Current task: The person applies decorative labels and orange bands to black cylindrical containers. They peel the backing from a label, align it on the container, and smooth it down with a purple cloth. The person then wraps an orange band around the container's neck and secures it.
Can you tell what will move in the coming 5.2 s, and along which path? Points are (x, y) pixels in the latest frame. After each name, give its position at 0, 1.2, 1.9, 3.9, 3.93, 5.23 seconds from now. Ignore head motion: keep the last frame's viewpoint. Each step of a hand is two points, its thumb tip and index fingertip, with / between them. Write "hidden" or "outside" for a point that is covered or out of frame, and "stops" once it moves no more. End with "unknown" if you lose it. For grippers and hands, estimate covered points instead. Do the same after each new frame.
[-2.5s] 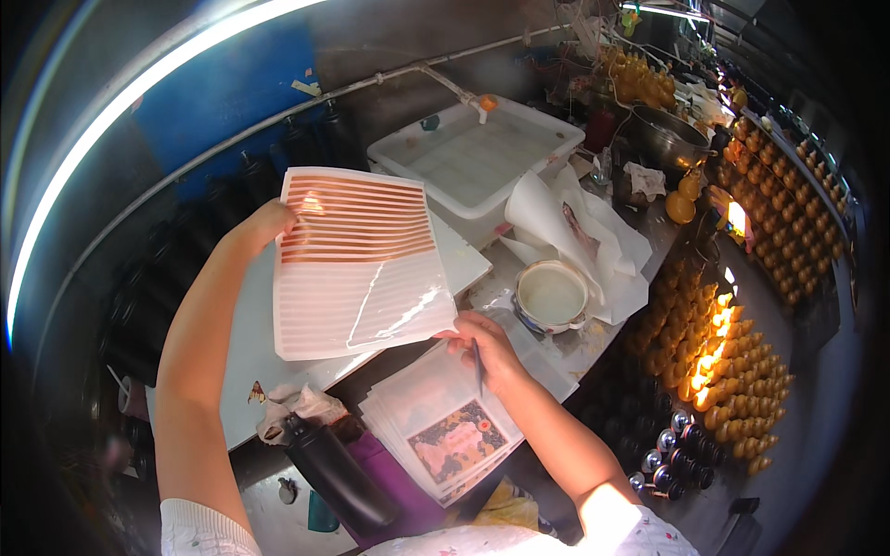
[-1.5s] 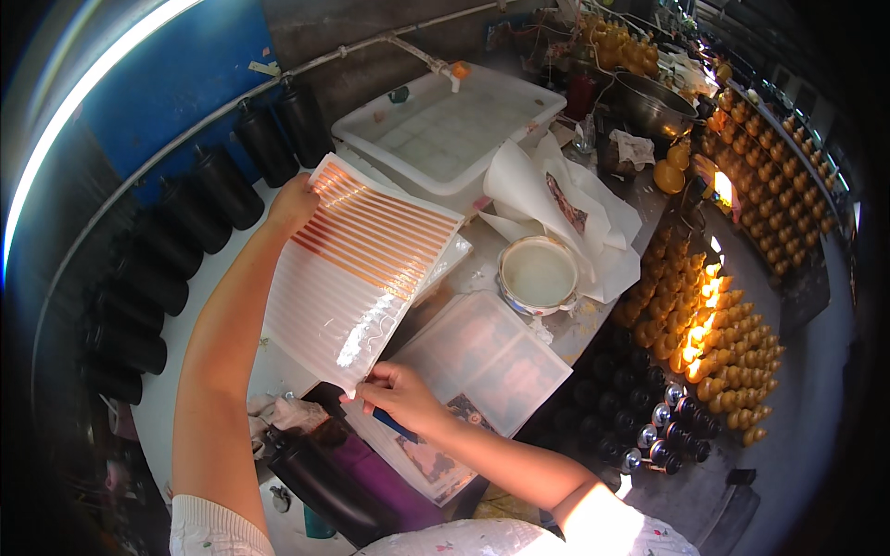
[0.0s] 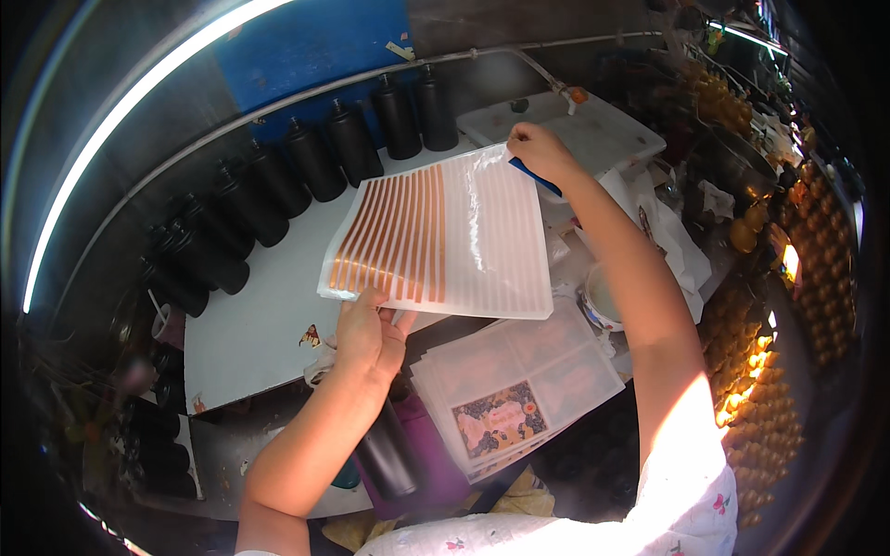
orange band strip: hidden (468, 237) (528, 272) (380, 385) (380, 385) (404, 384)
black cylindrical bottle: (382, 448) (382, 448) (382, 448) (382, 448) (382, 448) (385, 422)
blue squeegee card: (535, 177) (515, 314) (580, 348) (461, 401) (462, 400) (474, 397)
left hand: (385, 291)/(384, 271) (330, 438)/(345, 406) (415, 500)/(348, 437) (331, 408)/(332, 413) (331, 408)/(332, 413) (430, 463)/(402, 420)
right hand: (513, 145)/(515, 148) (520, 260)/(548, 274) (577, 290)/(578, 283) (434, 354)/(438, 355) (435, 354)/(439, 355) (452, 351)/(457, 350)

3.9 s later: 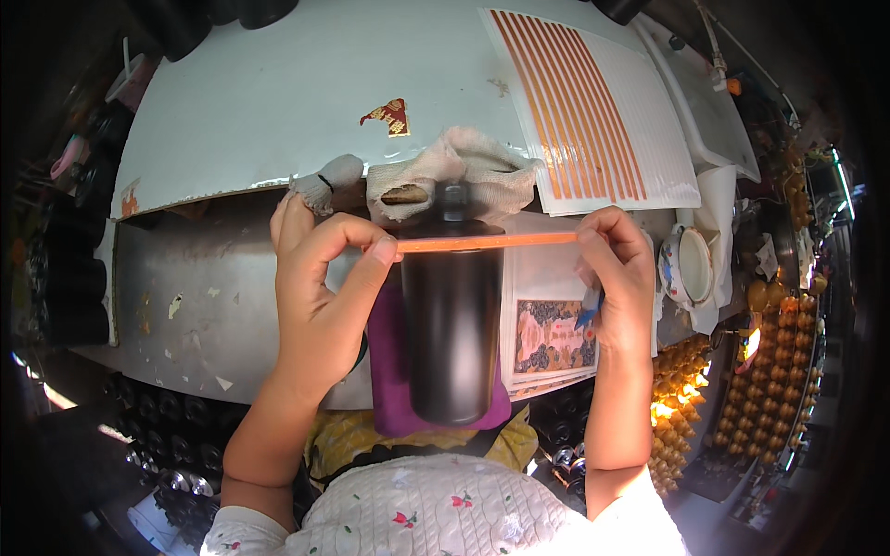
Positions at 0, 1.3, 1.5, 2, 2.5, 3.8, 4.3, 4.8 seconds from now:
orange band strip: (487, 242) (497, 249) (503, 251) (508, 249) (509, 248) (504, 256) (511, 252) (484, 251)
black cylindrical bottle: (452, 320) (454, 297) (463, 314) (464, 315) (467, 315) (457, 313) (456, 317) (445, 310)
blue squeegee card: (590, 311) (592, 311) (596, 312) (598, 309) (597, 308) (617, 326) (611, 313) hidden
left hand: (386, 252)/(381, 261) (519, 387)/(524, 317) (492, 370)/(417, 264) (486, 358)/(407, 245) (486, 357)/(404, 246) (473, 369)/(417, 250) (475, 369)/(456, 261) (486, 395)/(533, 353)
right hand: (580, 233)/(583, 237) (589, 237)/(595, 240) (592, 237)/(598, 243) (595, 235)/(601, 245) (594, 235)/(602, 245) (619, 270)/(617, 278) (607, 249)/(609, 259) (574, 249)/(568, 252)

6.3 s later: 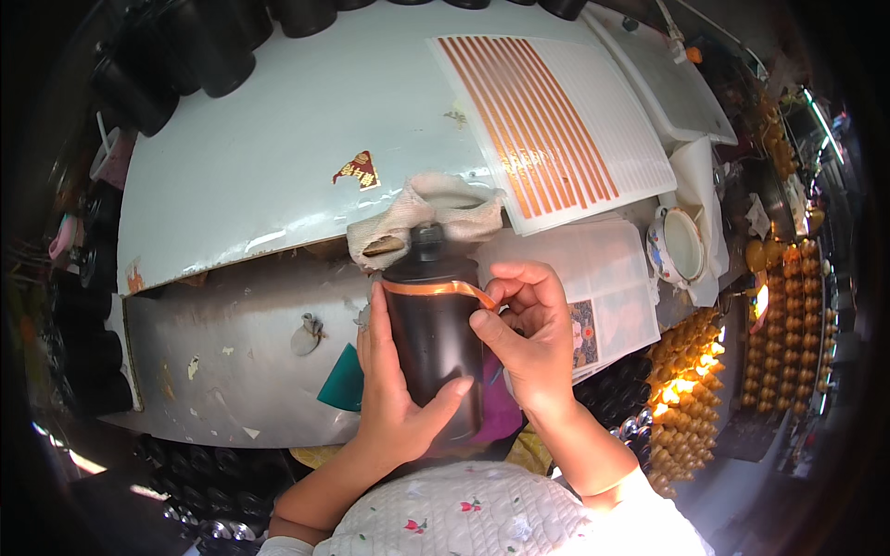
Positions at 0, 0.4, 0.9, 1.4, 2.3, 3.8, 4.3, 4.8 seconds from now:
orange band strip: (442, 288) (450, 289) (420, 289) (427, 289) (407, 301) (472, 278) (445, 285) (445, 291)
black cylindrical bottle: (438, 347) (445, 343) (446, 342) (444, 341) (449, 346) (456, 351) (438, 349) (436, 350)
blue squeegee card: hidden (540, 353) (504, 364) (518, 359) (493, 373) (565, 329) (535, 337) hidden
left hand: (465, 382)/(378, 289) (480, 380)/(384, 283) (481, 377)/(384, 279) (480, 375)/(383, 278) (477, 371)/(389, 285) (455, 372)/(456, 293) (466, 388)/(373, 292) (465, 390)/(373, 293)
right hand: (474, 318)/(491, 279) (518, 287)/(523, 283) (472, 298)/(479, 277) (494, 292)/(499, 287) (459, 313)/(490, 289) (546, 264)/(549, 267) (505, 272)/(509, 271) (497, 287)/(502, 288)

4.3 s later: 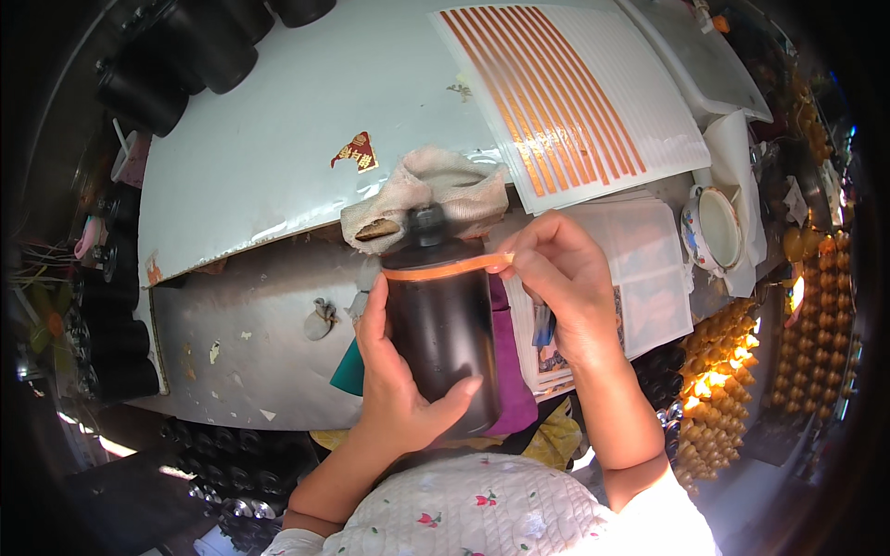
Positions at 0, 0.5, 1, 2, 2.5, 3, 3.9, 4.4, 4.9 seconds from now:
orange band strip: (448, 270) (441, 276) (435, 273) (427, 271) (442, 271) (445, 270) (421, 273) (424, 278) (434, 274)
black cylindrical bottle: (445, 336) (441, 338) (436, 339) (432, 342) (425, 342) (421, 342) (434, 341) (443, 344) (448, 340)
blue squeegee card: (545, 328) hidden hidden (506, 330) hidden hidden hidden hidden hidden
left hand: (475, 379)/(378, 277) (473, 381)/(375, 278) (459, 382)/(363, 272) (452, 380)/(361, 274) (449, 374)/(350, 272) (449, 371)/(361, 272) (462, 368)/(373, 267) (477, 373)/(396, 272) (476, 373)/(408, 275)
right hand: (513, 256)/(519, 254) (498, 272)/(505, 273) (491, 262)/(495, 266) (479, 257)/(489, 262) (453, 331)/(435, 279) (450, 335)/(433, 274) (461, 284)/(463, 258) (455, 287)/(458, 279) (477, 269)/(483, 263)

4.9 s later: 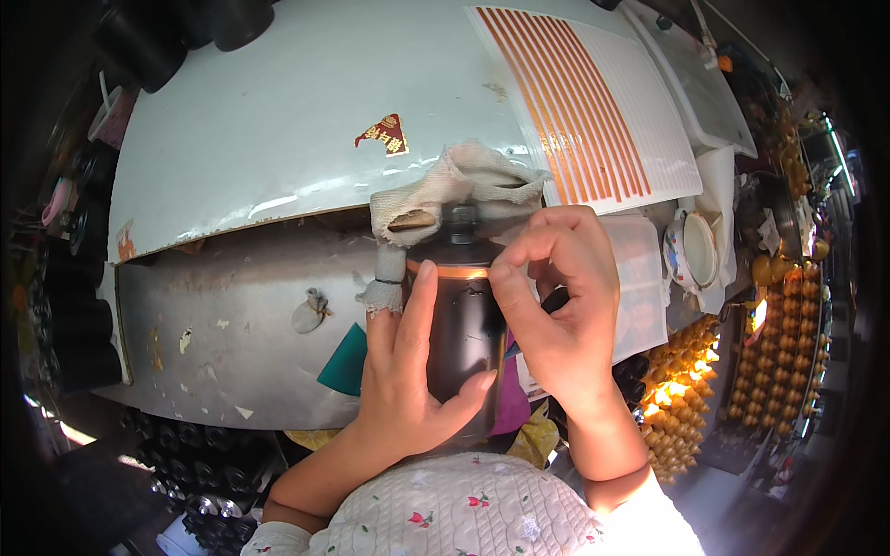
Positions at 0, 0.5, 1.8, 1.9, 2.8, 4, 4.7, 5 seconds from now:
orange band strip: (456, 272) (454, 275) (454, 264) (465, 262) (484, 257) (399, 228) (395, 224) (411, 231)
black cylindrical bottle: (462, 341) (453, 345) (452, 336) (465, 343) (466, 338) (411, 316) (406, 315) (428, 319)
blue squeegee card: hidden hidden hidden (531, 370) hidden (511, 247) (514, 247) (505, 246)
left hand: (483, 374)/(428, 271) (475, 375)/(429, 274) (487, 362)/(504, 284) (478, 366)/(449, 279) (472, 355)/(471, 263) (433, 404)/(387, 336) (421, 400)/(378, 328) (441, 391)/(429, 338)
right hand: (504, 271)/(512, 265) (485, 328)/(486, 276) (515, 308)/(532, 248) (521, 312)/(540, 253) (491, 333)/(511, 272) (500, 253)/(528, 222) stops

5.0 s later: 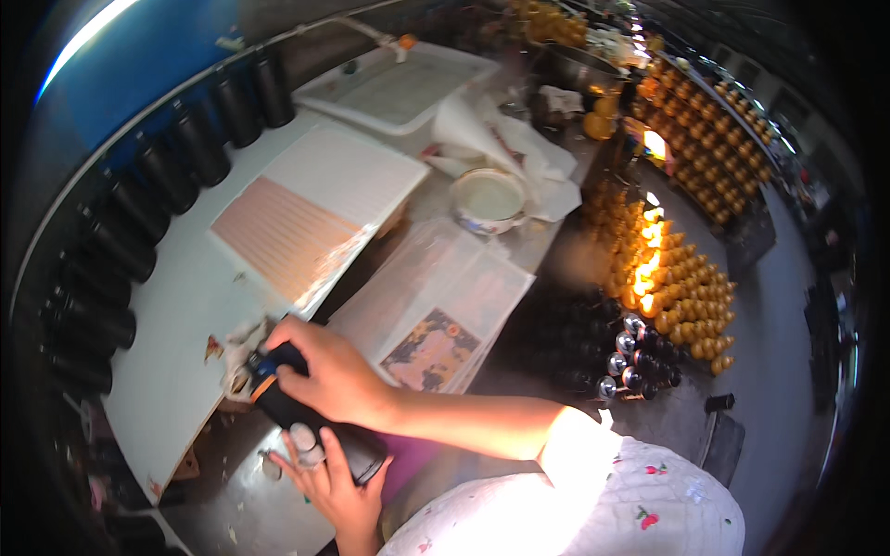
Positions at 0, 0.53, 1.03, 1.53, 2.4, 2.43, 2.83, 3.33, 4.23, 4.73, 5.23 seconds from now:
blue squeegee card: (282, 361) (300, 353) (315, 362) (334, 359) (299, 367) (305, 363) (310, 367) (380, 348) (493, 312) (488, 273) hidden
floral decorative label: (431, 352) (431, 352) (431, 352) (431, 352) (431, 352) (431, 352) (431, 352) (431, 352) (453, 319) (453, 295) (483, 214)
left hand: (379, 461)/(317, 435) (400, 454)/(340, 425) (387, 466)/(303, 441) (332, 434)/(261, 400) (392, 455)/(322, 421) (392, 455)/(321, 422) (389, 458)/(298, 438) (370, 471)/(292, 444) (381, 459)/(297, 447) (384, 468)/(305, 468) (414, 443)/(390, 415)
right hand: (282, 368)/(277, 341) (298, 361)/(292, 337) (309, 364)/(302, 340) (329, 362)/(322, 338) (296, 362)/(281, 338) (299, 359)/(286, 335) (303, 354)/(301, 333) (480, 343)/(465, 333) (477, 286)/(483, 275) (462, 260)/(453, 251) (490, 182)/(483, 177)

